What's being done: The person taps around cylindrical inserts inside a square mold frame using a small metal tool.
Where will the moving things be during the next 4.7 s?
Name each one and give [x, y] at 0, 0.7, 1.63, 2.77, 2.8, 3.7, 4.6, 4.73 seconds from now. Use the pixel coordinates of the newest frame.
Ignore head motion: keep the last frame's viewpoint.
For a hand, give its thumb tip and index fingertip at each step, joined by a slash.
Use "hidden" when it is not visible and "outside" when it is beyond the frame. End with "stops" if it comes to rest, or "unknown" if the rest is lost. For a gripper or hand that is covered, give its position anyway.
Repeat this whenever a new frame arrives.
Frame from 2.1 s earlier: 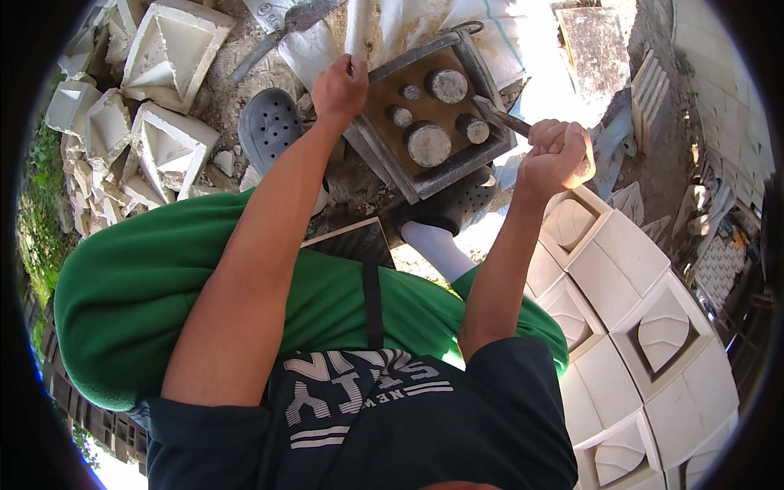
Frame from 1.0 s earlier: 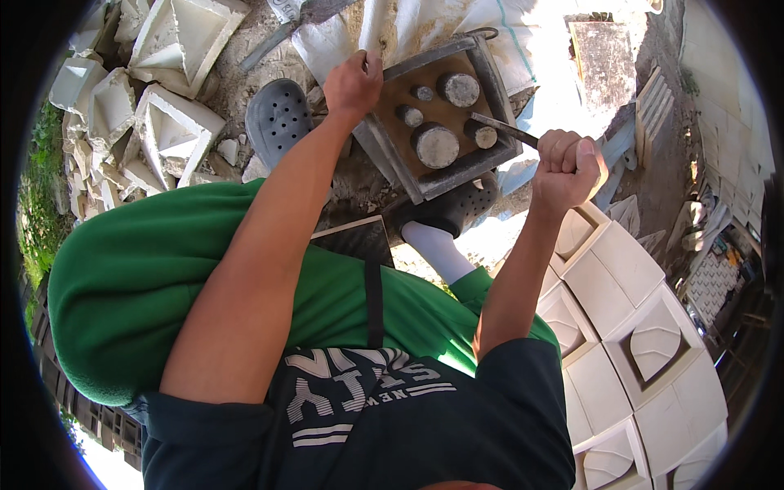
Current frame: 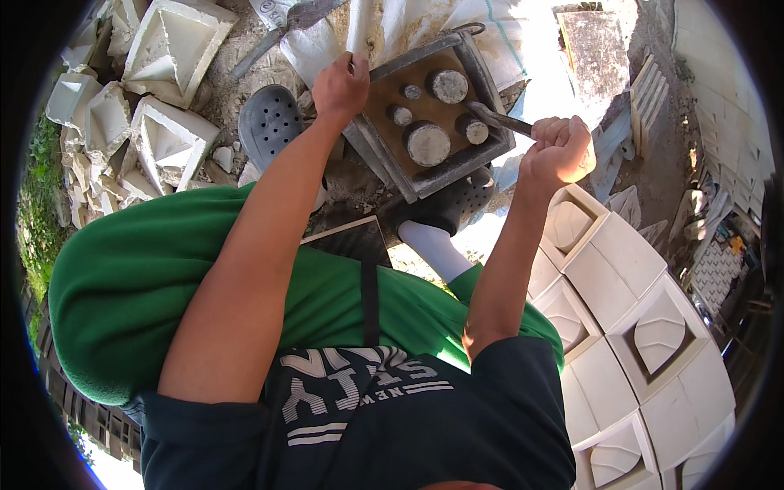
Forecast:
flat-headed metal tamping tool: [516, 125] [520, 124] [530, 128] [521, 123] [523, 124] [500, 127] [497, 133] [500, 127]
right hand: [576, 124]/[564, 153] [574, 121]/[557, 143] [569, 108]/[551, 133] [558, 112]/[543, 139] [564, 114]/[549, 141] [539, 124]/[537, 155] [551, 128]/[541, 160] [558, 122]/[550, 152]

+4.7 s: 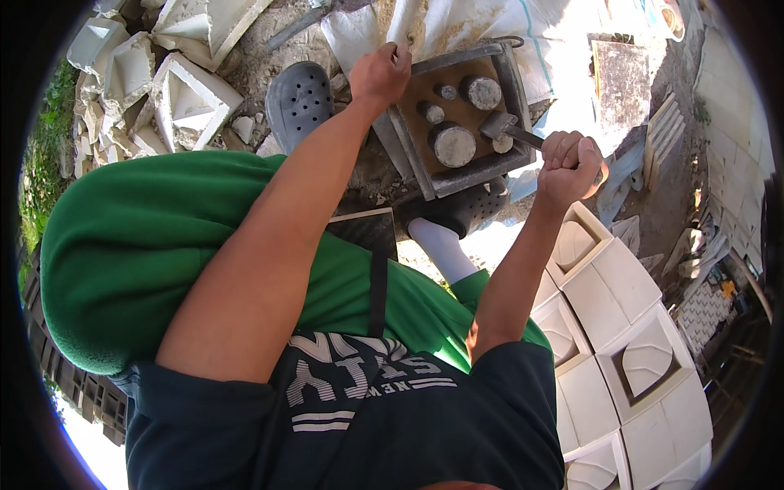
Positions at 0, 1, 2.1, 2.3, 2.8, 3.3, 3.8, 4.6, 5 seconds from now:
flat-headed metal tamping tool: [528, 138] [529, 133] [535, 150] [530, 144] [534, 136] [530, 128] [519, 126] [519, 141] [527, 167]
right hand: [583, 143]/[571, 170] [570, 134]/[559, 159] [564, 140]/[547, 158] [559, 139]/[540, 157] [566, 126]/[550, 148] [554, 113]/[538, 130] [550, 110]/[533, 114] [523, 137]/[531, 139] [536, 165]/[537, 173]

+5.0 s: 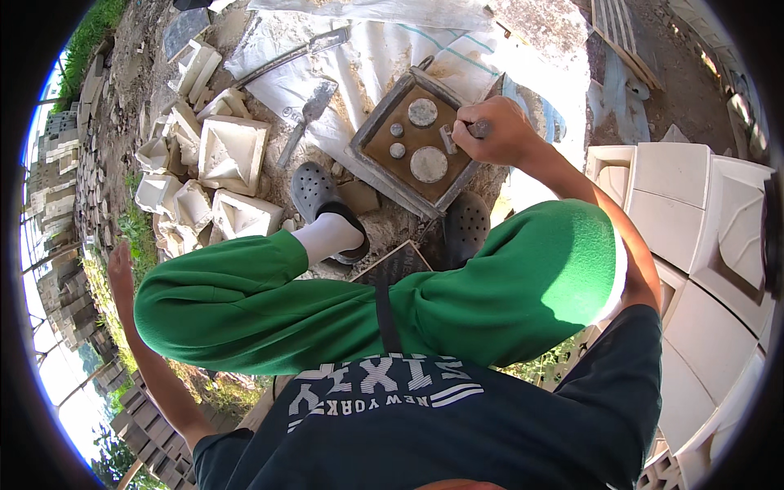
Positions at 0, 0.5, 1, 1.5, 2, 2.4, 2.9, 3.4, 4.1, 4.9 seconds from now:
flat-headed metal tamping tool: [456, 136] [477, 146] [477, 148] [465, 144] [463, 145] [471, 147] [471, 151] [456, 134] [452, 136] [427, 129]
left hand: [126, 244]/[127, 242] [252, 238]/[254, 241] [237, 248]/[240, 251] [261, 239]/[260, 242] [284, 239]/[278, 235] [307, 233]/[291, 220] [312, 240]/[314, 218] [326, 220]/[283, 209] stops
right hand: [458, 128]/[471, 135] [470, 129]/[480, 136] [476, 125]/[493, 136] [470, 132]/[487, 137] [471, 136]/[482, 138] [478, 135]/[490, 143] [476, 138]/[492, 149] [465, 143]/[491, 159] [458, 138]/[480, 155] [430, 135]/[461, 145]

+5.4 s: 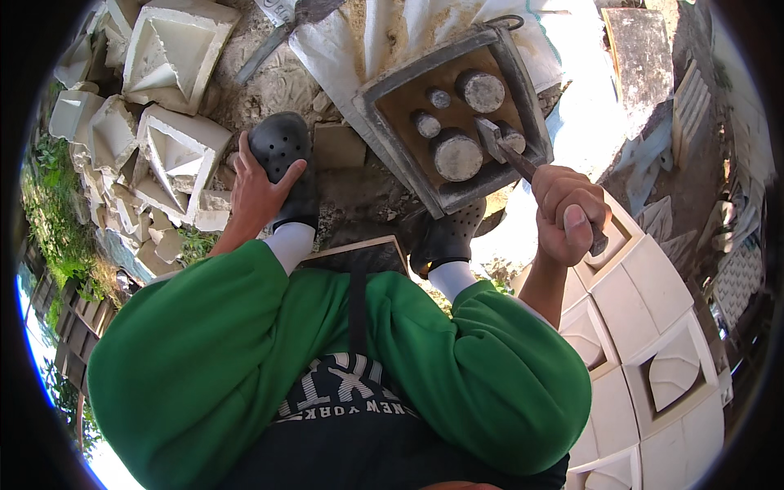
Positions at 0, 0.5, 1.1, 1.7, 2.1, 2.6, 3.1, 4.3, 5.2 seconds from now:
flat-headed metal tamping tool: [529, 170] [531, 170] [606, 179] [583, 164] [577, 154] [564, 146] [563, 149] [550, 137] [586, 192]
left hand: [300, 164]/[239, 134] [301, 163]/[240, 134] [296, 163]/[240, 131] [294, 163]/[237, 133] [294, 162]/[236, 134] [296, 156]/[237, 128] [302, 153]/[240, 126] [298, 145]/[243, 116] outside
right hand: [559, 197]/[561, 210] [565, 208]/[557, 218] [685, 287]/[642, 249] [626, 183]/[597, 204] [615, 173]/[589, 193] [597, 137]/[578, 167] [603, 133]/[586, 164] [579, 138]/[566, 132] [637, 185]/[614, 174]

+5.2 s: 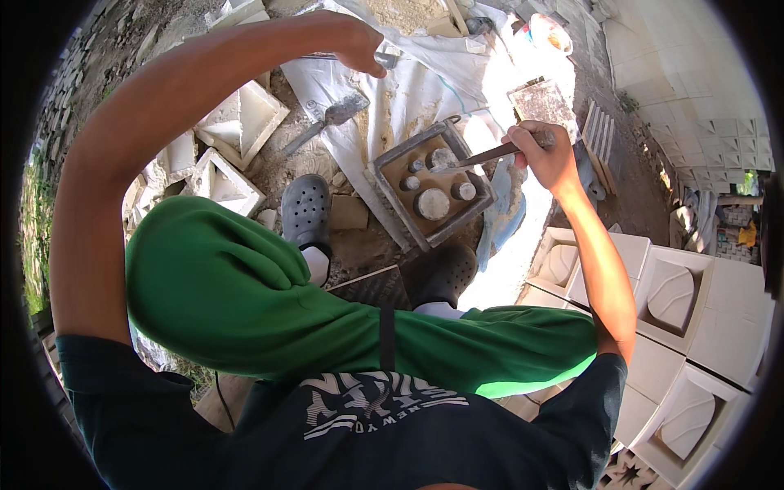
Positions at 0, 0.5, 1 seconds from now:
flat-headed metal tamping tool: [495, 153] [402, 95] [331, 124]
left hand: [382, 77]/[369, 45] [409, 118]/[392, 113] [343, 111]/[348, 122]
right hand: [510, 132]/[506, 142] [394, 97]/[404, 103] [510, 201]/[510, 203]

